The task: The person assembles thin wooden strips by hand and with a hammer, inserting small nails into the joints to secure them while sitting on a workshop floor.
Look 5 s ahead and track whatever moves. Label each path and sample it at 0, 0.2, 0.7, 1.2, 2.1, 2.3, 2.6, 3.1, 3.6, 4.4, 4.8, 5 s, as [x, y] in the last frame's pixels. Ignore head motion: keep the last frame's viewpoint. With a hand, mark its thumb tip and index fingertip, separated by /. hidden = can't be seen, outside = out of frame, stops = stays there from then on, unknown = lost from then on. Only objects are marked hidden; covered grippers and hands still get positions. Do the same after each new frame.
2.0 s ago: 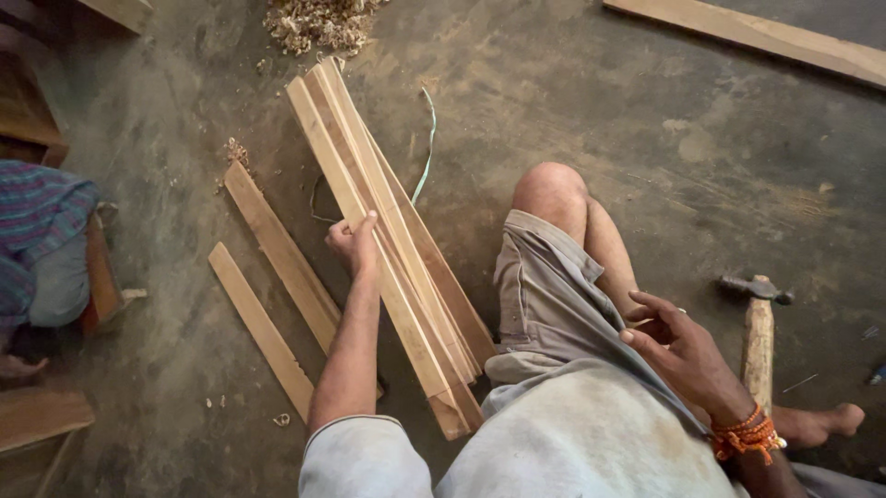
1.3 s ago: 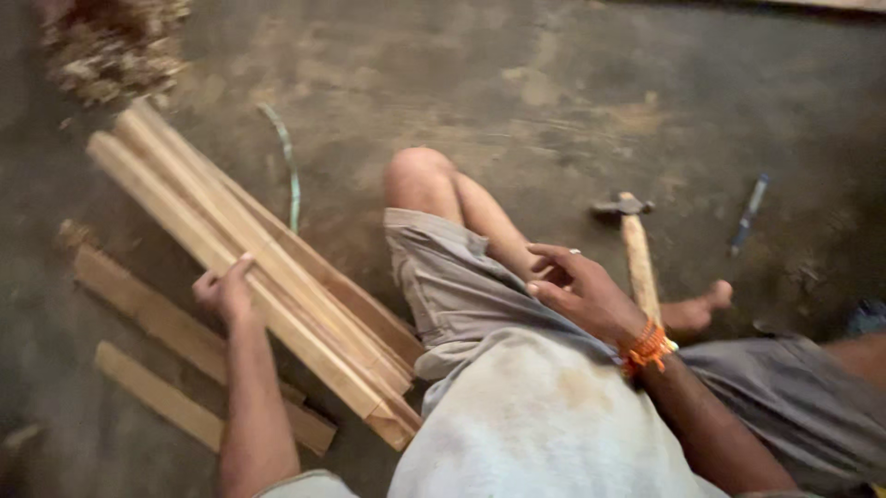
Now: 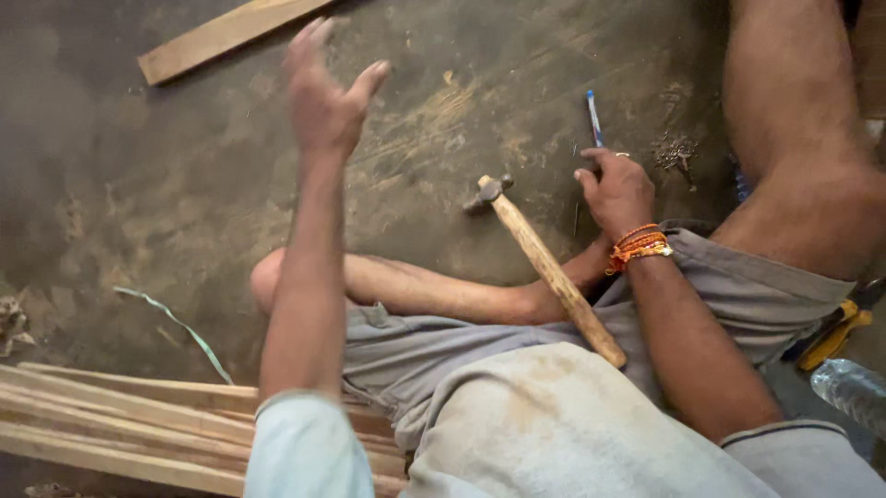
long wooden strip: [242, 28] [242, 28] [341, 8] [324, 157] [259, 152] [246, 149] [235, 137] [227, 125] [227, 125] [213, 120] stops
left hand: [383, 70]/[328, 22] [442, 2]/outside outside [362, 155]/[354, 139] [424, 97]/[408, 73] [413, 84]/[406, 75] [396, 95]/[379, 85] [403, 82]/[384, 78] [403, 80]/[386, 80] [396, 73]/[386, 67] stops
right hand: [579, 172]/[586, 153] [578, 156]/[584, 136] [580, 167]/[586, 157] [574, 184]/[583, 177] [551, 170]/[544, 163] [507, 141]/[508, 126] [447, 83]/[448, 73] [411, 71]/[409, 66] [414, 73]/[407, 68] [405, 70]/[389, 63] [405, 76]/[384, 62] [423, 95]/[407, 53]

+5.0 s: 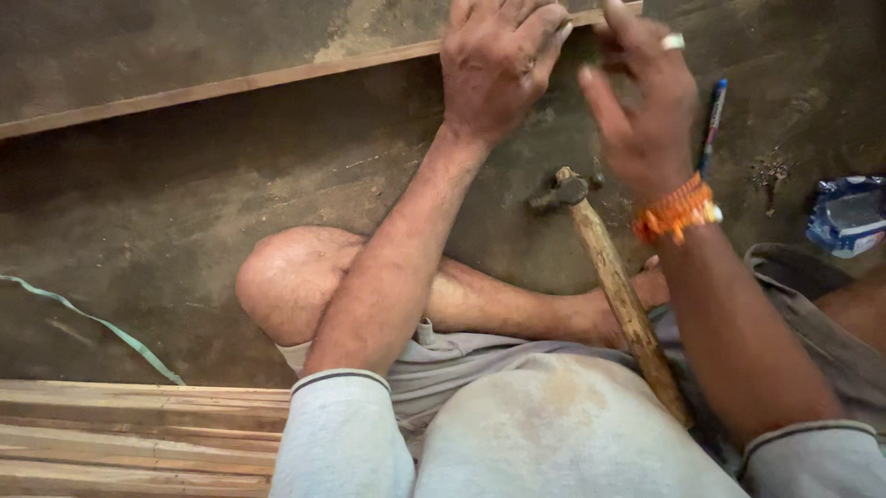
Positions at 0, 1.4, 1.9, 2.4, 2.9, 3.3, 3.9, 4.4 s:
long wooden strip: [318, 69] [304, 76] [300, 74] [302, 72] [299, 73] [297, 75] [286, 82] [293, 66]
wooden-handled hammer: [616, 282] [653, 147] [660, 167] [666, 167] [635, 118] [636, 114] [620, 107] [623, 87]
left hand: [568, 28]/[559, 16] [574, 33]/[565, 30] [553, 51]/[541, 19] [546, 39]/[539, 23] [555, 49]/[539, 27] [553, 41]/[540, 24] [542, 45]/[523, 5] [548, 44]/outside
right hand: [591, 77]/[612, 13] [632, 187]/[706, 124] [636, 217]/[722, 164] [643, 211]/[726, 159] [620, 168]/[675, 94] [622, 174]/[686, 113] [606, 163]/[663, 106] [609, 128]/[661, 61]

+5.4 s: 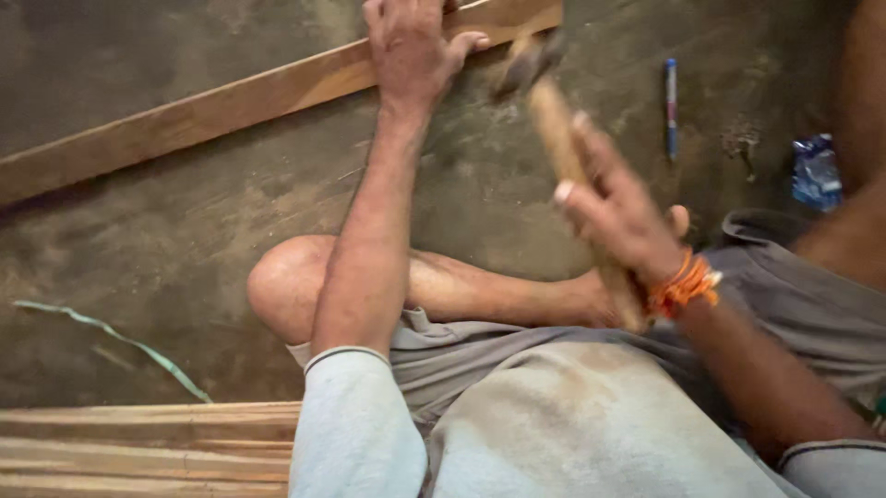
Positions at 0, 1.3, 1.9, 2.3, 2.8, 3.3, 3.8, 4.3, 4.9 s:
long wooden strip: [288, 87] [350, 101] [367, 86] [357, 84] [325, 91] [312, 94] [303, 94] [316, 93] [314, 87]
wooden-handled hammer: [570, 166] [564, 235] [564, 235] [564, 235] [564, 235] [564, 235] [564, 235] [564, 235] [551, 192]
left hand: [488, 39]/[452, 2] [332, 112]/[320, 105] [411, 74]/[396, 59] [426, 49]/[407, 40] [433, 51]/[405, 40] [434, 50]/[408, 37] [425, 35]/[419, 28] [428, 35]/[417, 31] [431, 29]/[418, 23]
right hand: [564, 198]/[578, 126] [631, 148]/[640, 143] [612, 115]/[612, 96] [491, 60]/[494, 51] [453, 35]/[455, 25] [444, 28]/[447, 24] [433, 31]/[426, 22] [459, 75]/[469, 54] [546, 234]/[551, 183]

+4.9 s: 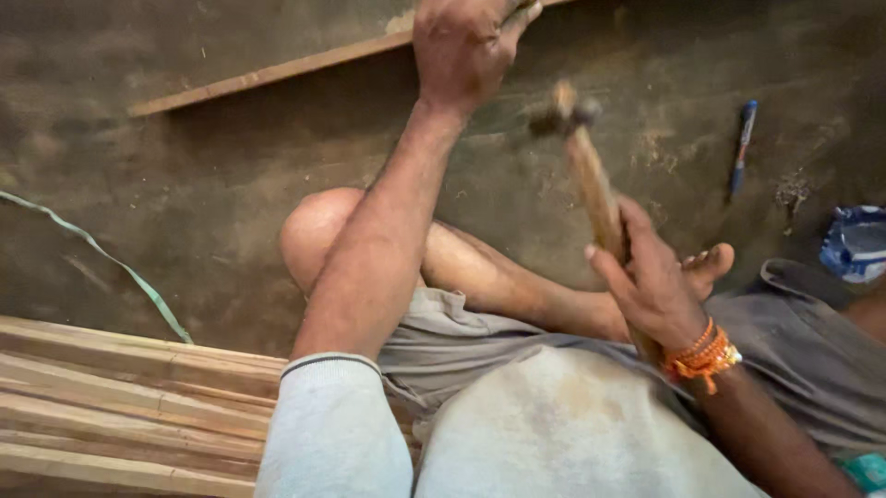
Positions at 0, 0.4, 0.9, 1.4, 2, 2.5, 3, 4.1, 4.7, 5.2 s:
long wooden strip: [388, 43] [397, 45] [389, 43] [392, 42] [394, 40] [383, 42] hidden [440, 45] [454, 60] [486, 30]
wooden-handled hammer: [601, 214] [619, 118] [638, 119] [622, 111] [625, 105] [603, 108] [608, 175] [575, 250] stops
right hand: [590, 259]/[609, 208] [600, 168]/[661, 79] [611, 172]/[680, 99] [606, 159]/[659, 77] [606, 153]/[661, 73] [596, 151]/[642, 66] [599, 214]/[628, 137] [699, 173]/[710, 170] [714, 177]/[723, 162] [631, 120]/[635, 109]

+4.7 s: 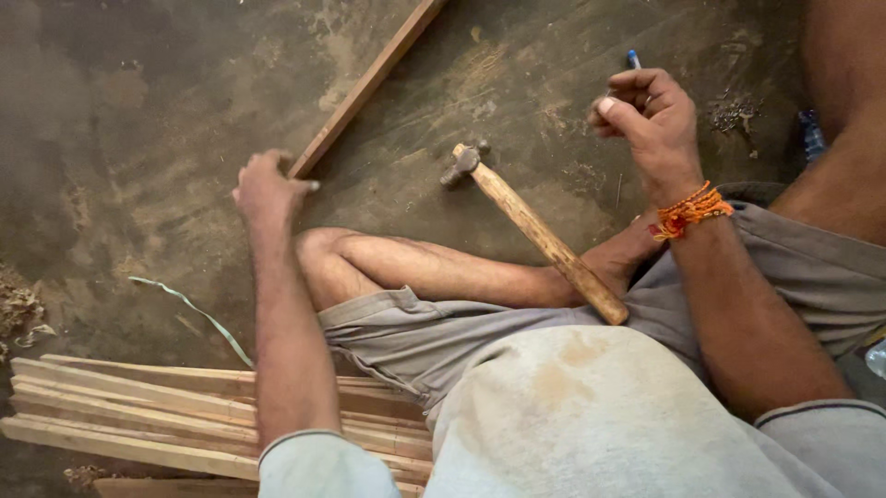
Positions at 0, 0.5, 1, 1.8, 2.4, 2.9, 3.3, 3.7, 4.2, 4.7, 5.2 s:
long wooden strip: [368, 86] [297, 73] [295, 63] [314, 66] [319, 65] hidden hidden hidden hidden hidden [282, 70]
wooden-handled hammer: [533, 228] [533, 228] [533, 228] [533, 228] [533, 228] [533, 228] [533, 228] [530, 202] [393, 87] [387, 101] [394, 100]
left hand: [318, 180]/[291, 155] [354, 94]/[341, 89] [355, 62]/[340, 57] [356, 59]/[339, 55] [367, 53]/[348, 58] [340, 54]/[339, 53] [339, 52]/[338, 56] [347, 50]/[344, 71] [333, 48]/[332, 49] [341, 45]/[336, 49] [333, 52]/[325, 51]
right hand: [609, 101]/[614, 84] [487, 84]/[487, 74] [363, 45]/[361, 36] [348, 43]/[348, 42] [337, 39]/[351, 46] [339, 48]/[342, 43] [378, 76]/[381, 44] [500, 229]/[503, 193] [412, 129]/[358, 68] [408, 128]/[368, 67] [408, 130]/[380, 66]

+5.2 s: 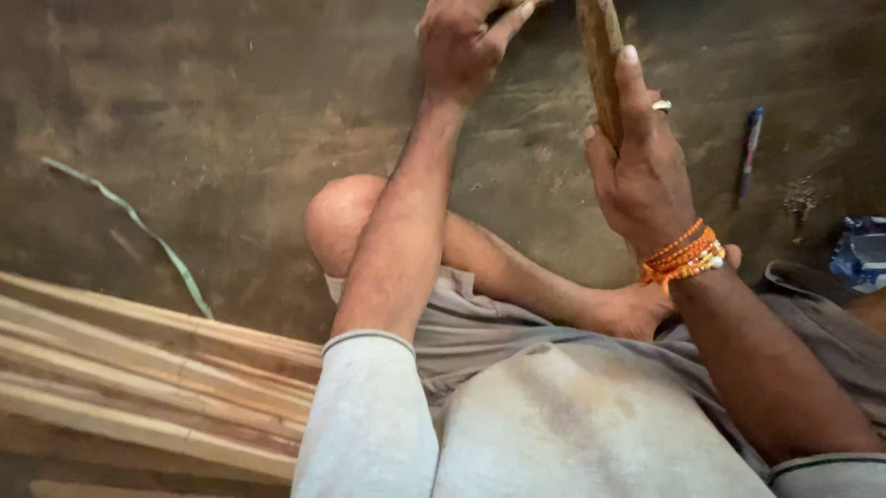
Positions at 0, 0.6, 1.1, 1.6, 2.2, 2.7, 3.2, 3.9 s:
long wooden strip: [523, 4] [517, 4] [523, 6] outside outside hidden hidden hidden
wooden-handled hammer: [609, 97] [598, 85] [606, 90] [662, 199] [729, 112] stops
left hand: [522, 11]/[510, 5] [521, 17]/outside [522, 15]/outside [519, 8]/outside [518, 9]/outside [534, 17]/outside [541, 14]/outside [567, 41]/[559, 35]
right hand: [590, 134]/[633, 54] [588, 139]/[617, 52] [592, 133]/[639, 60] [631, 212]/[659, 154] [720, 144]/[730, 129] [739, 117]/[749, 115] outside outside

